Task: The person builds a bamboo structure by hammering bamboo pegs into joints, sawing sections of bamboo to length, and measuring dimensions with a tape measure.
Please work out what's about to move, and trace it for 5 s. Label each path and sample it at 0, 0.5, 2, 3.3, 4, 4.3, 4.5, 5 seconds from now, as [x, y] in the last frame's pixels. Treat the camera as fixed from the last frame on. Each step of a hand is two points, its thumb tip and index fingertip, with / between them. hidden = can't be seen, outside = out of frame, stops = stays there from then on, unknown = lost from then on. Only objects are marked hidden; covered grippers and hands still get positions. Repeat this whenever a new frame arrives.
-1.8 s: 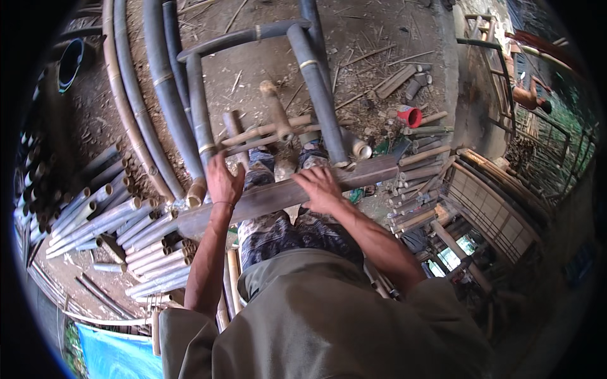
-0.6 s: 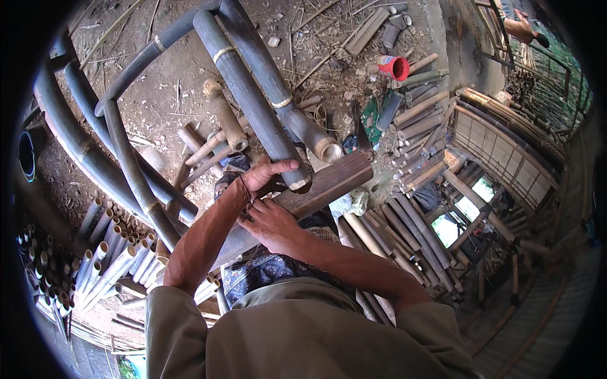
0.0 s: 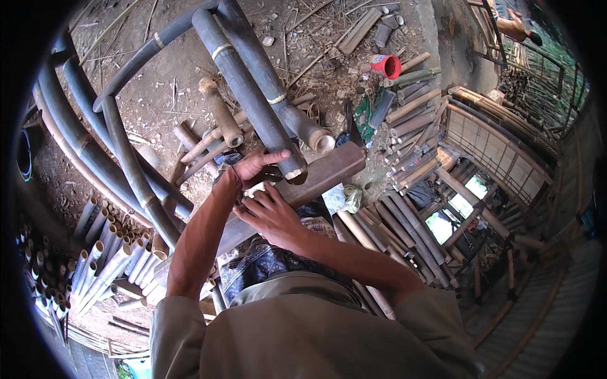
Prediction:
thick dark brown bamboo crosspiece: [277, 201] [271, 201] [266, 213] [237, 197] [236, 194] [241, 194] [237, 210] [240, 201]
tan bamboo mallet with frayed end: [220, 112] [220, 112] [217, 111] [238, 289] [222, 305] [217, 368] [147, 367] [394, 251]
left hand: [286, 155]/[288, 157] [289, 194]/[284, 172] [236, 132]/[221, 146] [261, 293]/[260, 284] [228, 313]/[233, 304] [227, 369]/[229, 359] [198, 366]/[169, 355] [217, 237]/[202, 196]
right hand: [260, 225]/[241, 208] [269, 229]/[264, 212] [284, 202]/[290, 194] [286, 160]/[278, 157] [285, 159]/[280, 154] [281, 160]/[276, 161] [253, 203]/[263, 191] [392, 240]/[372, 229]

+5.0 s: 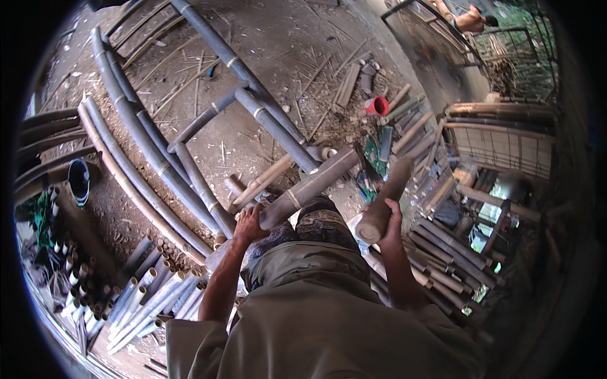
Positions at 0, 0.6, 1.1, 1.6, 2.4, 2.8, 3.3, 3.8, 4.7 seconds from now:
thick dark brown bamboo crosspiece: [285, 206] [289, 208] [287, 207] [281, 210] [269, 204] [266, 205] [276, 215] [268, 222] [271, 225]
tan bamboo mallet with frayed end: [385, 199] [332, 218] [332, 217] [365, 206] [273, 251] [267, 239] [188, 208] [198, 226] [193, 224]
left hand: [268, 233]/[258, 203] [270, 239]/[260, 218] [267, 242]/[258, 220] [274, 231]/[253, 217] [291, 182]/[296, 178] [285, 192]/[287, 185] [225, 240]/[228, 253] [225, 243]/[226, 253] [222, 247]/[223, 255]
right hand: [387, 199]/[374, 200] [339, 204]/[326, 210] [336, 204]/[320, 215] [383, 201]/[364, 200] [288, 254]/[282, 239] [285, 241]/[269, 217] [217, 198]/[194, 188] [202, 228]/[199, 230] [207, 217]/[187, 219]

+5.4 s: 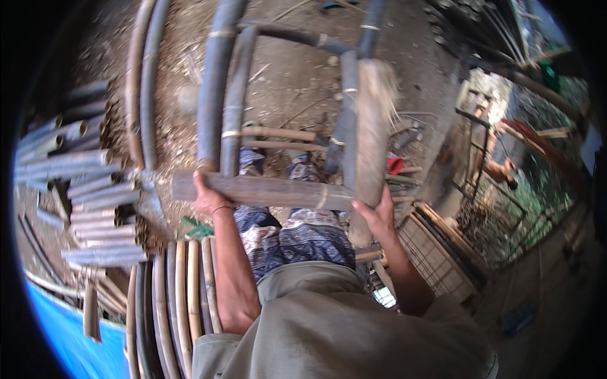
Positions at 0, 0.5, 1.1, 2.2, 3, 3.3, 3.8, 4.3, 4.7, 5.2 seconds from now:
thick dark brown bamboo crosspiece: [280, 193] [278, 186] [268, 182] [334, 190] [333, 192] [327, 188] [331, 183] [325, 176] [330, 180] [335, 180]
tan bamboo mallet with frayed end: [372, 152] [345, 237] [336, 244] [368, 206] [368, 177] [362, 185] [300, 197] [296, 206] [292, 205] [364, 203]
left hand: [195, 170]/[204, 183] [179, 169]/[196, 159] [171, 165]/[185, 156] [353, 189]/[373, 162] [356, 186]/[371, 166] [357, 184]/[372, 162] [358, 184]/[372, 165] [359, 172]/[372, 158] [362, 179]/[372, 161] [367, 178]/[377, 161]
right hand: [355, 202]/[372, 178] [356, 228]/[341, 224] [343, 241]/[324, 242] [359, 214]/[367, 206] [353, 191]/[372, 177] [351, 191]/[363, 182] [307, 202]/[290, 192] [301, 208]/[290, 200] [300, 205]/[284, 194] [354, 206]/[355, 204]

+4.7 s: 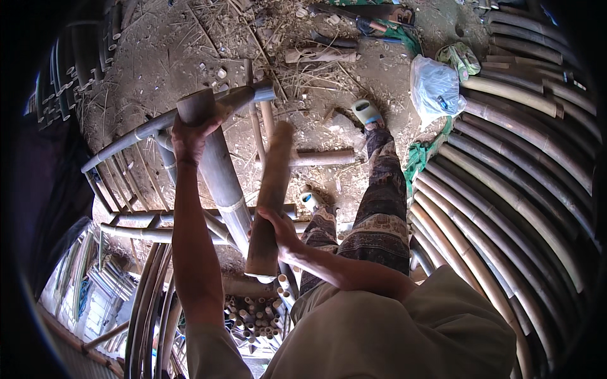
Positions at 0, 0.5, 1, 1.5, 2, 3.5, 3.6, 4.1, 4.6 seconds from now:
tan bamboo mallet with frayed end: [271, 199] [268, 66] [235, 60] [282, 193] [250, 202] [263, 199] [261, 204] [263, 141] [227, 203]
left hand: [216, 117]/[198, 106] [208, 118]/[193, 101] [215, 118]/[201, 102] [217, 116]/[201, 102] [209, 110]/[194, 102] [221, 110]/[198, 105] [223, 105]/[198, 101] [247, 174]/[205, 175] [242, 188]/[224, 187]
right hand: [255, 210]/[253, 217] [266, 97]/[286, 67] [253, 85]/[253, 71] [255, 206]/[264, 204] [241, 217]/[243, 218] [251, 206]/[245, 213] [250, 209]/[248, 212] [294, 185]/[295, 151] [263, 201]/[253, 175]

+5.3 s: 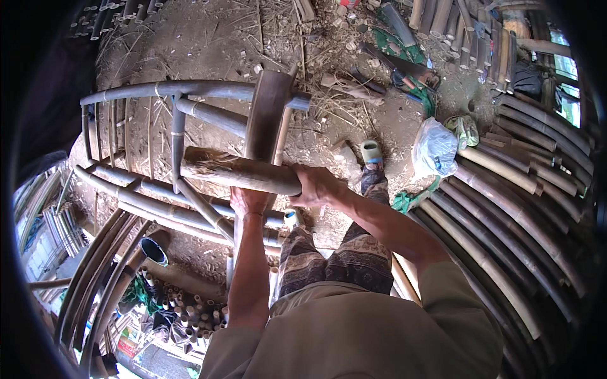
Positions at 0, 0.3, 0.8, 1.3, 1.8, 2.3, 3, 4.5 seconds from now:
thick dark brown bamboo crosspiece: [254, 175] [253, 177] [263, 179] [272, 181] [261, 185] [271, 173] [268, 175] [261, 178]
tan bamboo mallet with frayed end: [251, 174] [261, 167] [335, 141] [286, 190] [311, 157] [271, 155] [279, 158] [320, 183]
left hand: [269, 178]/[241, 168] [269, 169]/[244, 163] [263, 178]/[237, 169] [270, 201]/[249, 193] [271, 207]/[236, 200] [264, 247]/[244, 238] [262, 248]/[244, 241] [267, 201]/[240, 194]
right hand: [292, 196]/[290, 170] [301, 191]/[296, 163] [328, 177]/[328, 164] [291, 164]/[269, 183] [302, 168]/[303, 172] [300, 188]/[299, 159] [300, 191]/[304, 165] [318, 182]/[298, 193]

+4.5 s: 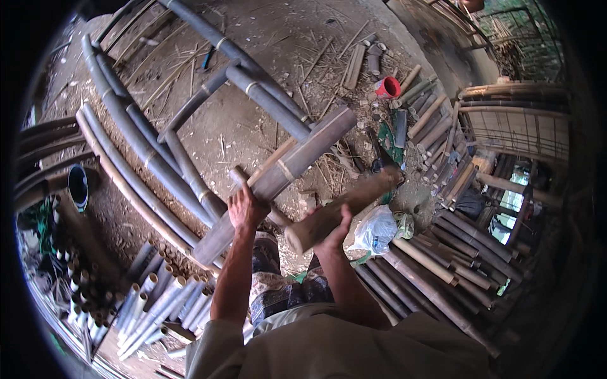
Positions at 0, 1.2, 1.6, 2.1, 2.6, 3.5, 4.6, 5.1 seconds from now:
thick dark brown bamboo crosspiece: [270, 183] [268, 179] [275, 173] [274, 172] [277, 183] [271, 205] [261, 201] [262, 196]
tan bamboo mallet with frayed end: [341, 208] [326, 177] [288, 186] [285, 187] [407, 185] [401, 174] [337, 168] [355, 208]
left hand: [263, 205]/[241, 185] [268, 199]/[247, 171] [274, 195]/[256, 180] [272, 193]/[253, 166] [285, 204]/[260, 201] [226, 217]/[240, 216] [242, 212]/[244, 224] [272, 208]/[256, 184]
right hand: [341, 207]/[317, 209] [318, 213]/[325, 199] [309, 214]/[311, 194] [315, 209]/[317, 188] [400, 222]/[405, 212] [400, 207]/[406, 195] [342, 205]/[350, 184] [369, 201]/[347, 199]

